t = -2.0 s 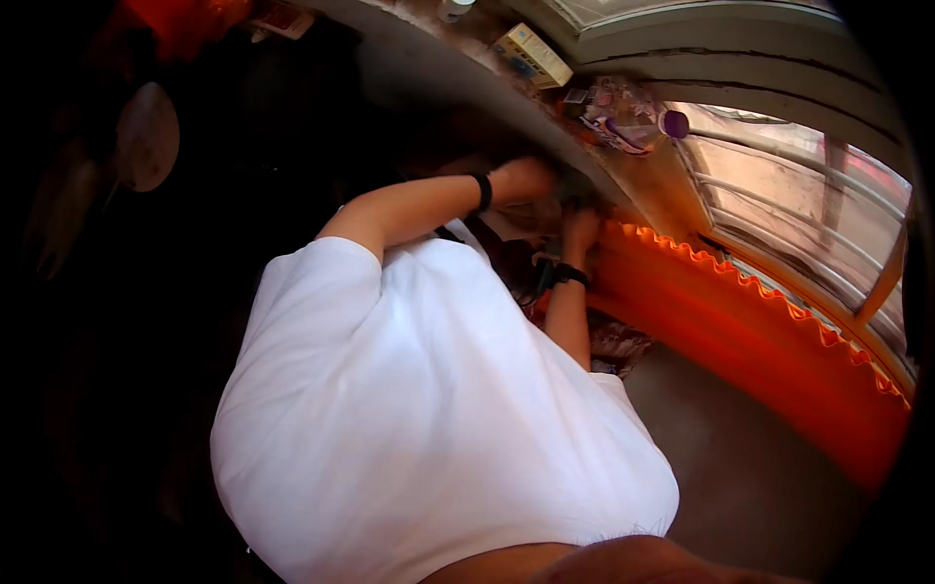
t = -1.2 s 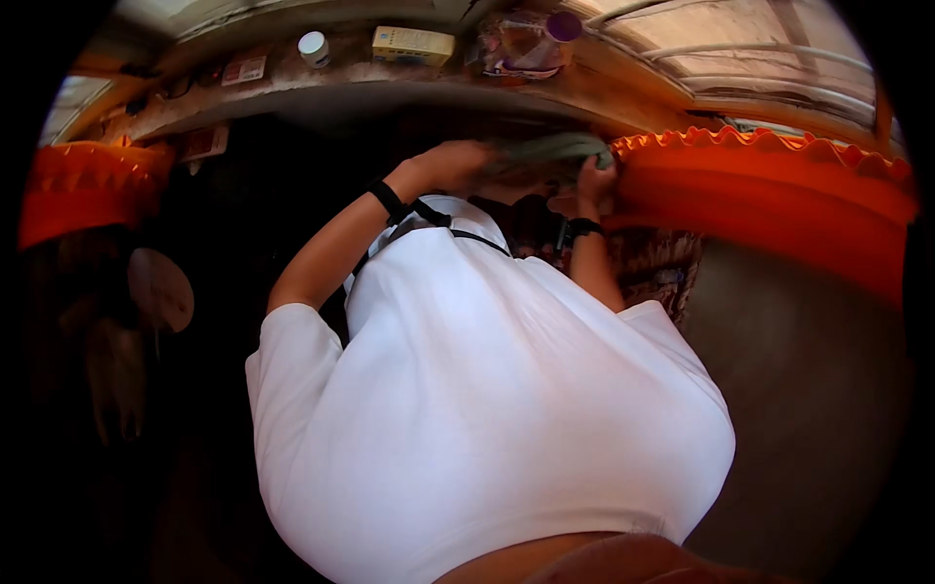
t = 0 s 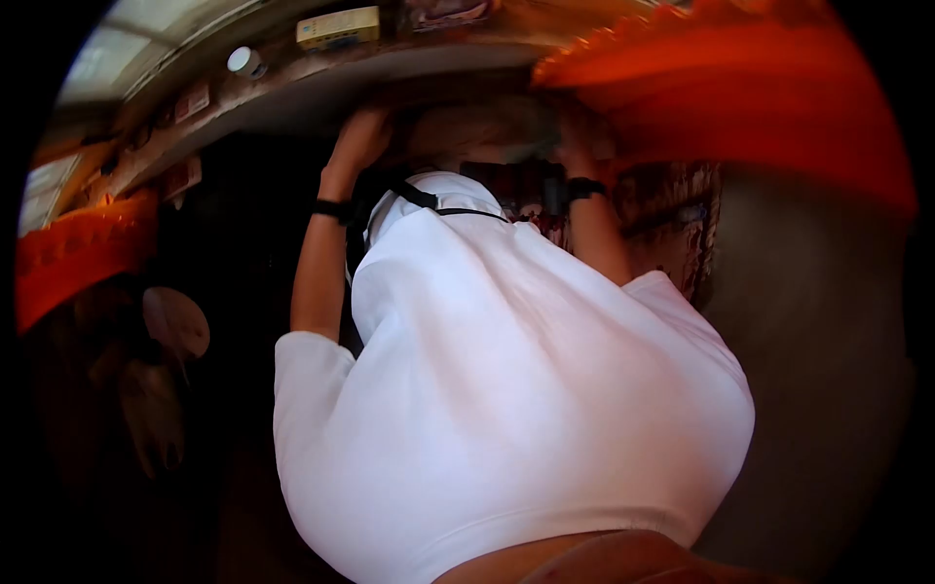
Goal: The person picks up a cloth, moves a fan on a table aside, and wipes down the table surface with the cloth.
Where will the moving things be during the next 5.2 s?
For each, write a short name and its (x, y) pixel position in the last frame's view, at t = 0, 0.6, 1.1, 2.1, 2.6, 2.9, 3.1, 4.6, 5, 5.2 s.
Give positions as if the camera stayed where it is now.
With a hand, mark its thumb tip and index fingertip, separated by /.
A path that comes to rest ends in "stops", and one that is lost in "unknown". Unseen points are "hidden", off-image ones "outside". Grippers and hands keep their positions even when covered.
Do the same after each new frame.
pale green cloth: (538, 131) (409, 101) (432, 105) (339, 135) (217, 226) (250, 315) (254, 338) (221, 288) (243, 328) (262, 371)
left hand: (390, 119)/(395, 100) (373, 124)/(371, 93) (398, 140)/(397, 101) (332, 167)/(334, 145) (267, 266)/(259, 260) (297, 357)/(286, 350) (295, 367)/(281, 367) (235, 297)/(217, 309) (262, 344)/(248, 353) (291, 397)/(279, 407)
right hand: (547, 106)/(547, 94) (445, 111)/(446, 88) (467, 109)/(470, 91) (353, 154)/(349, 141) (228, 249)/(215, 224) (265, 358)/(243, 346) (274, 369)/(254, 367) (229, 263)/(205, 259) (273, 319)/(230, 319) (279, 347)/(242, 348)

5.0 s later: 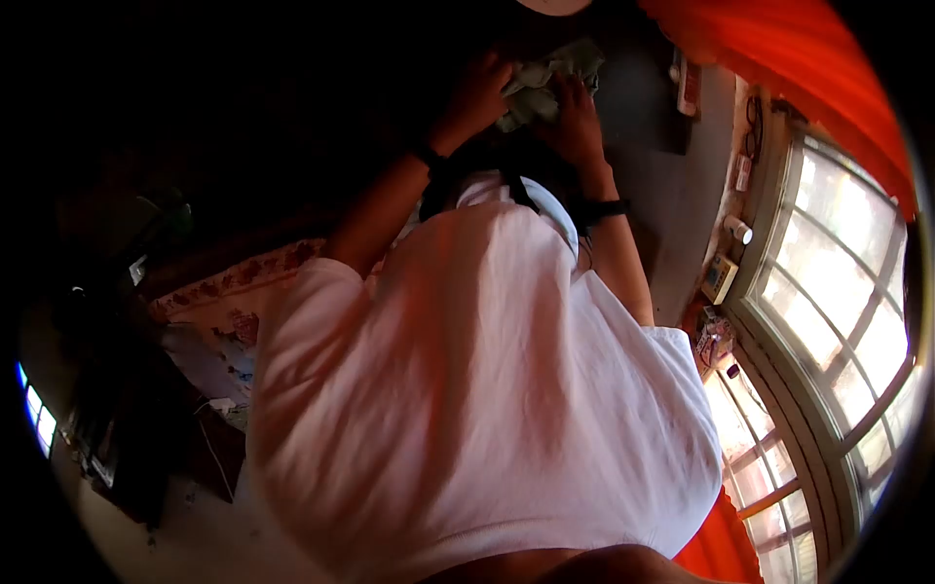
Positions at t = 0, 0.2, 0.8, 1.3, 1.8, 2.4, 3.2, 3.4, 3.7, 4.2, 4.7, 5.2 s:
pale green cloth: (546, 85) (471, 72) (414, 76) (503, 79) (505, 68) (496, 94) (503, 104) (499, 85) (535, 75) (570, 108) (482, 64) (428, 61)
left hand: (511, 92)/(513, 73) (416, 96)/(410, 76) (375, 124)/(365, 103) (431, 107)/(422, 90) (460, 105)/(492, 82) (435, 121)/(431, 93) (430, 130)/(412, 106) (432, 84)/(417, 66) (514, 82)/(505, 57) (547, 98)/(550, 58) (455, 58)/(453, 14) (408, 75)/(424, 45)
right hand: (537, 122)/(563, 74) (489, 104)/(507, 55) (456, 78)/(457, 42) (578, 97)/(583, 76) (557, 97)/(553, 77) (566, 98)/(578, 102) (581, 100)/(591, 87) (557, 81)/(579, 65) (562, 99)/(584, 71) (598, 122)/(614, 95) (479, 116)/(524, 52) (400, 111)/(430, 77)

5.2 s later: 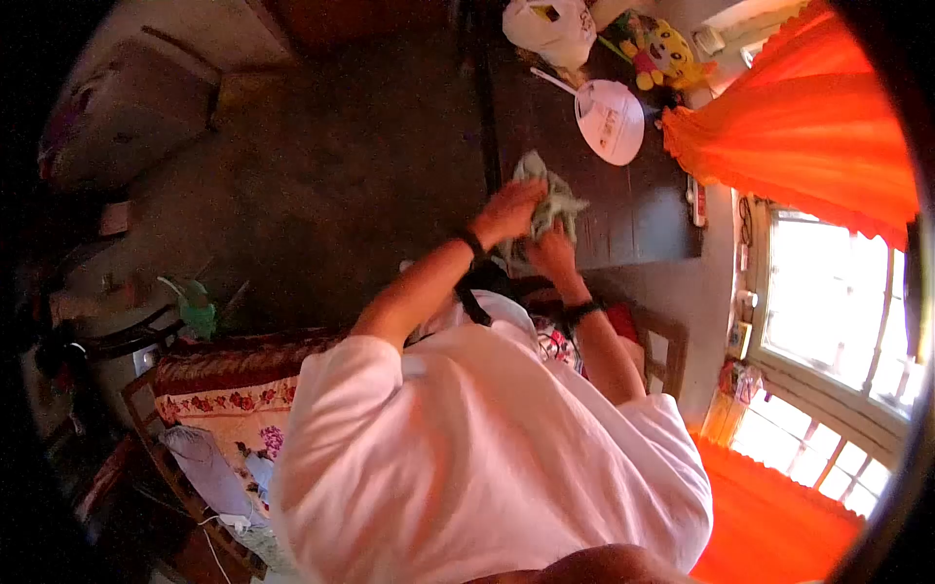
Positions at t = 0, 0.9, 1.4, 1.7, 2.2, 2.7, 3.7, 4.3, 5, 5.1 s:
pale green cloth: (546, 201) (526, 164) (515, 134) (513, 169) (512, 165) (529, 222) (585, 242) (601, 244) (614, 243) (627, 245)
left hand: (532, 212)/(544, 188) (524, 169)/(515, 138) (501, 108)/(514, 94) (496, 180)/(510, 165) (505, 155)/(510, 128) (500, 230)/(522, 206) (531, 272)/(545, 262) (561, 259)/(566, 250) (575, 252)/(577, 245) (569, 253)/(567, 247)
right hand: (521, 242)/(541, 215) (507, 204)/(537, 167) (510, 177)/(542, 148) (511, 199)/(530, 172) (512, 208)/(537, 178) (553, 241)/(565, 220) (633, 235)/(638, 218) (637, 251)/(640, 235) (639, 246)/(644, 230) (662, 247)/(668, 234)

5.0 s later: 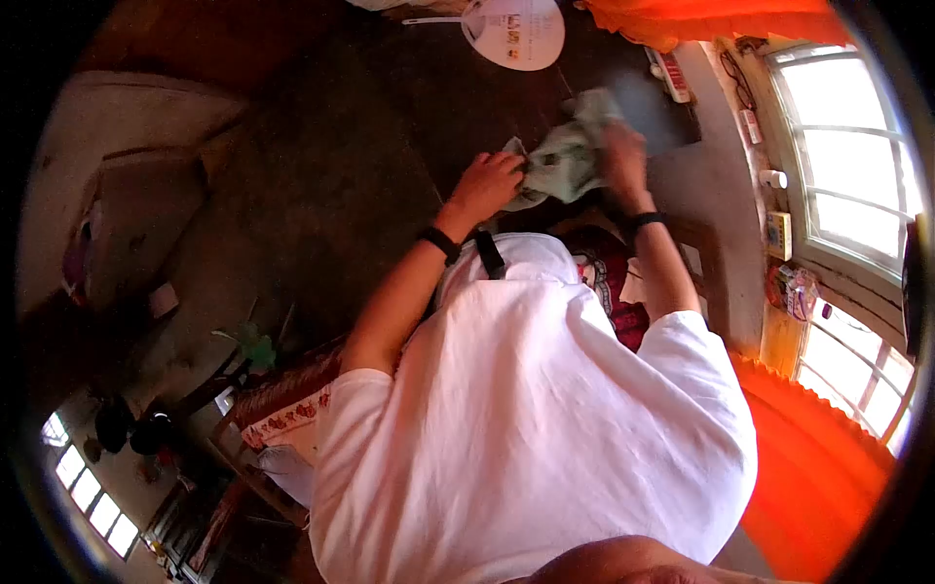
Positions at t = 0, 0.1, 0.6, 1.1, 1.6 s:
pale green cloth: (564, 158) (583, 155) (499, 160) (518, 147) (495, 156)
left hand: (511, 186)/(512, 177) (505, 190)/(503, 183) (463, 202)/(473, 170) (429, 187)/(437, 172) (496, 205)/(500, 171)
right hand: (606, 151)/(603, 129) (637, 142)/(639, 124) (549, 155)/(538, 136) (574, 128)/(580, 101) (528, 179)/(508, 160)

